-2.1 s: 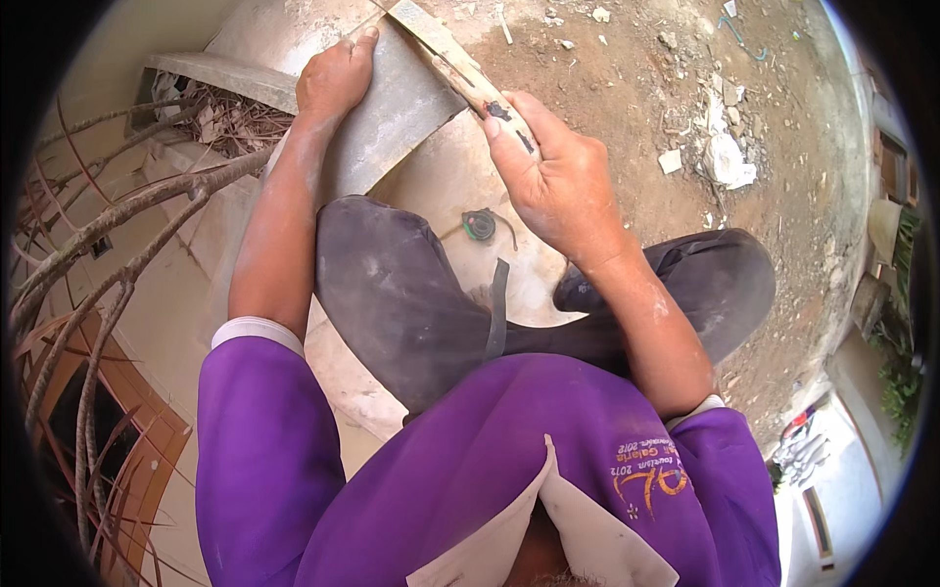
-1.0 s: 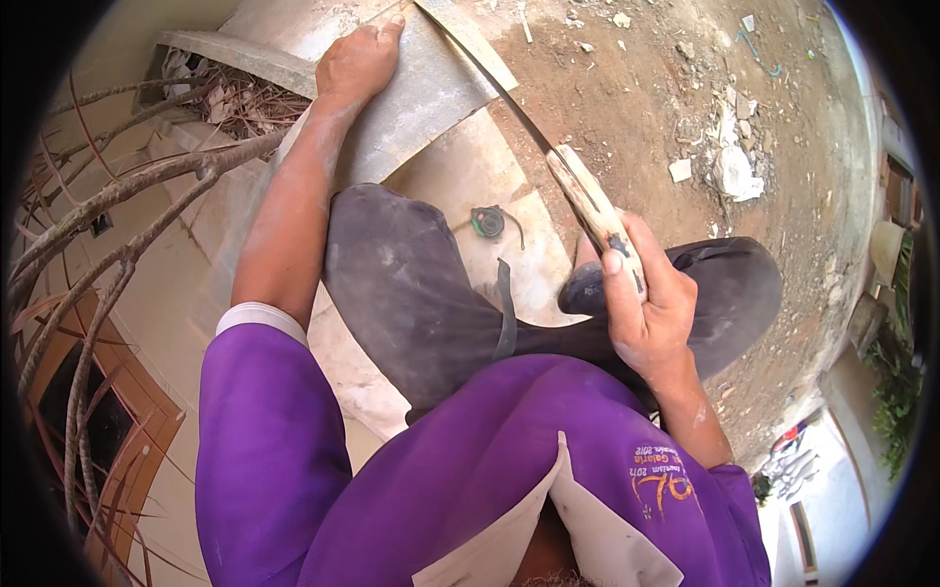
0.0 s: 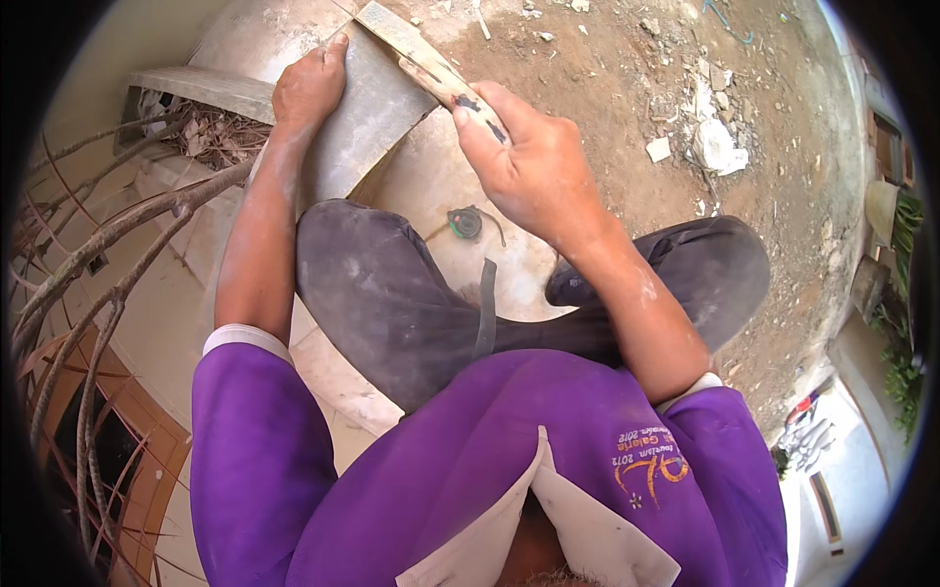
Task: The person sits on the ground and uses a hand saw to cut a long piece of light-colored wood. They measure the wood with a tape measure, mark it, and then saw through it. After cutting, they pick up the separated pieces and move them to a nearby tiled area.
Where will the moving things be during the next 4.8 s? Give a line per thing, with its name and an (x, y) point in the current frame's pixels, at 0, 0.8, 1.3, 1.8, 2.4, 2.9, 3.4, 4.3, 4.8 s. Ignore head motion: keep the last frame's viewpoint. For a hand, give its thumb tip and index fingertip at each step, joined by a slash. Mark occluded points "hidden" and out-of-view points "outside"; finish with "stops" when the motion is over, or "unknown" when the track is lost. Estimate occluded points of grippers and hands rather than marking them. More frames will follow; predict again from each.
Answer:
hand saw with wooden handle: (399, 47) (486, 144) (464, 144) (646, 236) (695, 134) (631, 128) (570, 187) stops
long light-colored wooden plank: (332, 153) (330, 162) (331, 158) (325, 157) (325, 169) (321, 176) (326, 172) (284, 212) (306, 180)
left hand: (340, 40)/(329, 58) (337, 42)/(324, 62) (338, 38)/(324, 56) (331, 42)/(320, 59) (339, 41)/(327, 61) (342, 37)/(327, 56) (345, 36)/(331, 57) (261, 333)/(231, 321) (237, 346)/(220, 324)
right hand: (472, 125)/(480, 105) (562, 245)/(572, 197) (542, 218)/(553, 173) (742, 395)/(748, 348) (691, 156)/(706, 143) (623, 216)/(635, 184) (595, 118)/(583, 77) (422, 39)/(422, 57) (431, 24)/(429, 36)

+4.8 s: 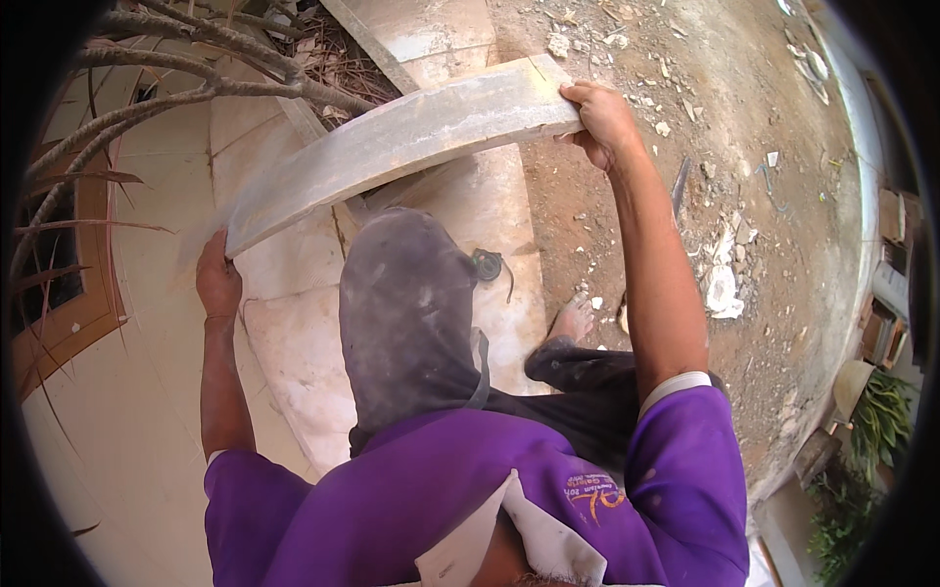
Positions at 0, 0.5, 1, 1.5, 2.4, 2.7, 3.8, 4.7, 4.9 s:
long light-colored wooden plank: (389, 147) (411, 142) (419, 136) (408, 137) (403, 135) (419, 126) (422, 145) stops
green tape measure: (486, 266) (486, 266) (486, 266) (486, 266) (486, 266) (476, 266) (592, 234) (586, 290) (568, 294)
left hand: (223, 260)/(222, 229) (245, 233)/(240, 234) (265, 204)/(259, 217) (207, 233)/(187, 251) (225, 264)/(231, 257) (237, 249)/(242, 243) (545, 221)/(549, 175) (250, 203)/(248, 200) (193, 220)/(197, 215)
right hand: (564, 84)/(554, 93) (583, 27)/(600, 50) (604, 84)/(590, 89) (610, 87)/(605, 88) (632, 155)/(633, 165) (474, 295)/(485, 254) (582, 277)/(553, 181) (590, 312)/(553, 271) (600, 306)/(551, 268)

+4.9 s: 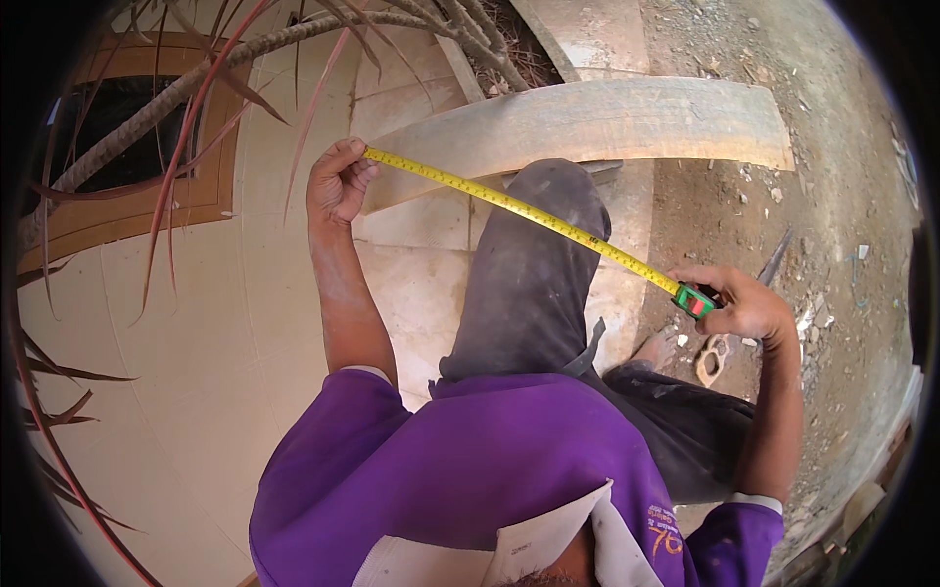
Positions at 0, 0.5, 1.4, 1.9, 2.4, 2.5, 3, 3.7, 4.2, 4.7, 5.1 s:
green tape measure: (695, 301) (668, 138) (645, 80) (694, 93) (772, 122) (778, 118) (784, 114) stops
left hand: (350, 146)/(354, 143) (340, 167)/(341, 166) (356, 165)/(356, 164) (335, 158)/(336, 157) (340, 165)/(339, 164) (341, 165)/(336, 164) (523, 138)/(522, 131) (752, 93)/(746, 86) (754, 111)/(747, 88) (757, 112)/(737, 96) (757, 112)/(733, 96)
right hand: (704, 328)/(672, 285) (663, 151)/(660, 143) (649, 89)/(642, 83) (706, 105)/(694, 98) (767, 124)/(767, 119) (775, 118)/(777, 118) (777, 116)/(780, 113) (782, 114)/(783, 110) stops

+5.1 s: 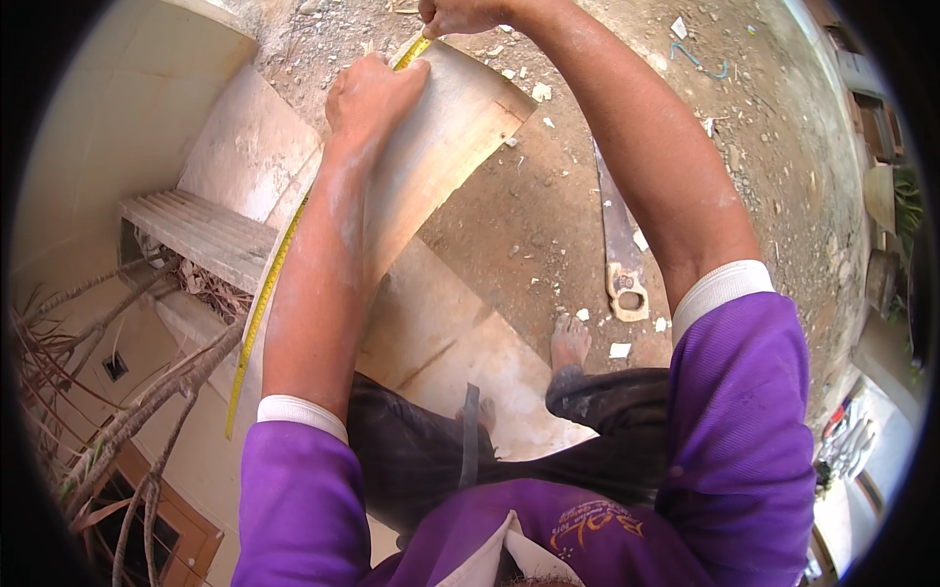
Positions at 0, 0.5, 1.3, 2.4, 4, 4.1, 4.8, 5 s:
hand saw with wooden handle: (618, 232) (618, 232) (618, 232) (618, 232) (698, 178) (702, 170) (404, 249) (410, 246)
long light-colored wooden plank: (376, 227) (376, 227) (376, 227) (378, 218) (315, 301) (318, 301) (326, 285) (325, 290)
green tape measure: (433, 29) (433, 30) (392, 26) (588, 169) (520, 348) stops
left hand: (417, 69)/(387, 80) (412, 68)/(386, 84) (408, 65)/outside (417, 75)/(388, 91) (332, 176)/(321, 190) stops
right hand: (446, 23)/(441, 19) (444, 26)/(440, 25) (391, 24)/(393, 10) (573, 184)/(584, 173) (753, 299)/(754, 293) (763, 298)/(765, 295) (512, 352)/(514, 307) (517, 343)/(518, 299)

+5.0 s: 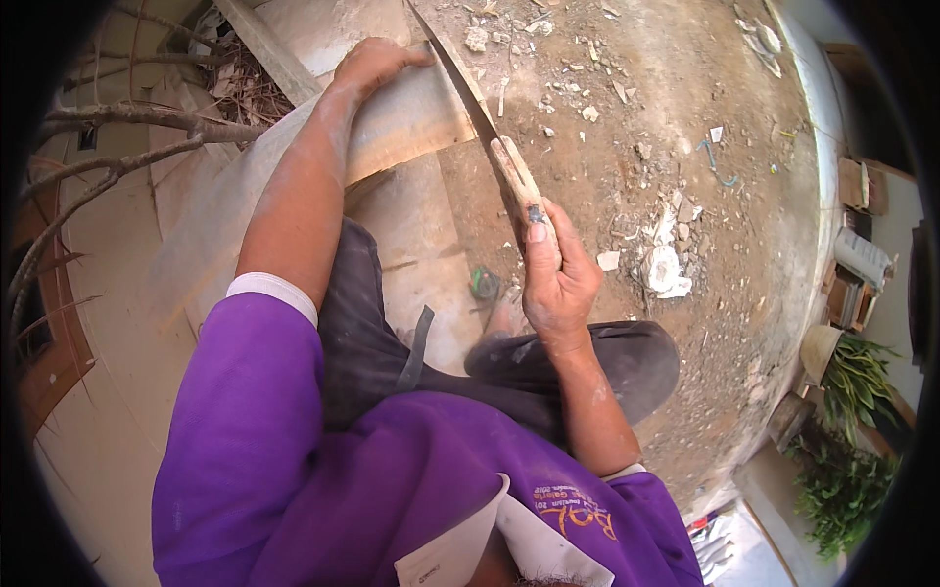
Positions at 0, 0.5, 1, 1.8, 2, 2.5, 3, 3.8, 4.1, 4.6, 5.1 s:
hand saw with wooden handle: (485, 129) (485, 134) (482, 137) (479, 143) (481, 139) (468, 145) (481, 147) (479, 147) (470, 153) (474, 145) (524, 107)
left hand: (428, 61)/(408, 67) (428, 62)/(407, 67) (428, 61)/(408, 65) (427, 61)/(406, 65) (427, 62)/(408, 65) (431, 62)/(408, 65) (428, 63)/(406, 66) (427, 44)/(402, 59) (423, 43)/(399, 59) (425, 44)/(402, 61) (427, 49)/(405, 63)
right hand: (531, 229)/(545, 201) (532, 233)/(546, 204) (525, 236)/(537, 209) (525, 238)/(536, 208) (527, 236)/(537, 209) (506, 244)/(521, 212) (521, 245)/(534, 216) (516, 249)/(530, 218) (503, 250)/(517, 219) (513, 246)/(527, 216) (565, 214)/(568, 190)

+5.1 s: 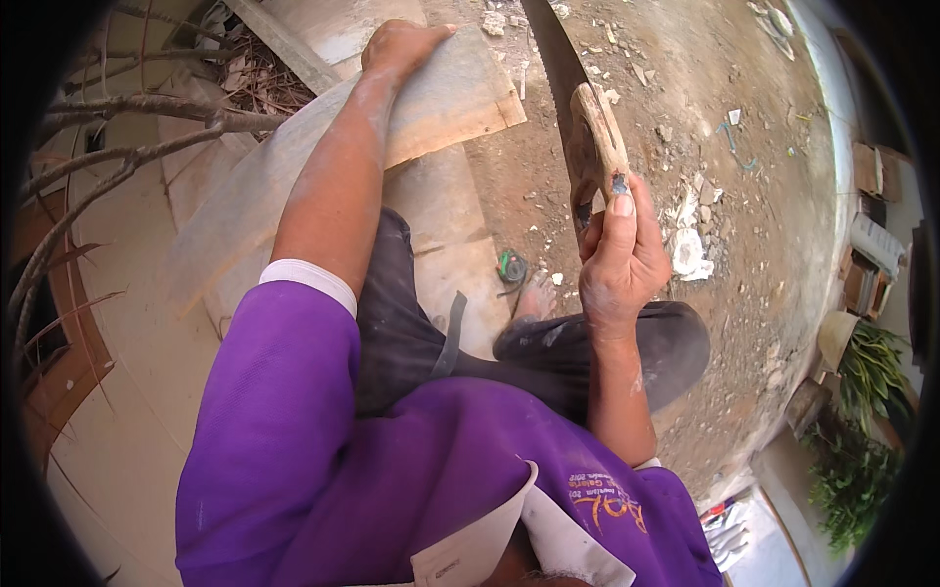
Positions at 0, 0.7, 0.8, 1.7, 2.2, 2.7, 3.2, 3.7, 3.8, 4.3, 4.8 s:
hand saw with wooden handle: (570, 91) (495, 75) (500, 90) (499, 64) (532, 177) (537, 178) (560, 194) (539, 170) (518, 94) (529, 132) (540, 147)
long light-colored wooden plank: (391, 132) (396, 133) (392, 132) (364, 141) (356, 143) (360, 148) (356, 144) (349, 144) (345, 136) (344, 150) (344, 152)
left hand: (454, 32)/(431, 46) (455, 30)/(429, 45) (453, 30)/(427, 45) (443, 41)/(416, 46) (439, 49)/(401, 54) (441, 49)/(400, 49) (438, 47)/(398, 48) (435, 50)/(400, 54) (437, 52)/(400, 50) (427, 79)/(376, 70) (427, 79)/(376, 70)
right hand: (607, 198)/(608, 174) (538, 157)/(541, 138) (543, 186)/(550, 164) (548, 113)/(544, 106) (569, 275)/(586, 241) (577, 265)/(586, 231) (592, 279)/(602, 245) (580, 255)/(590, 221) (557, 164)/(561, 150) (574, 230)/(583, 201) (576, 227)/(585, 200)

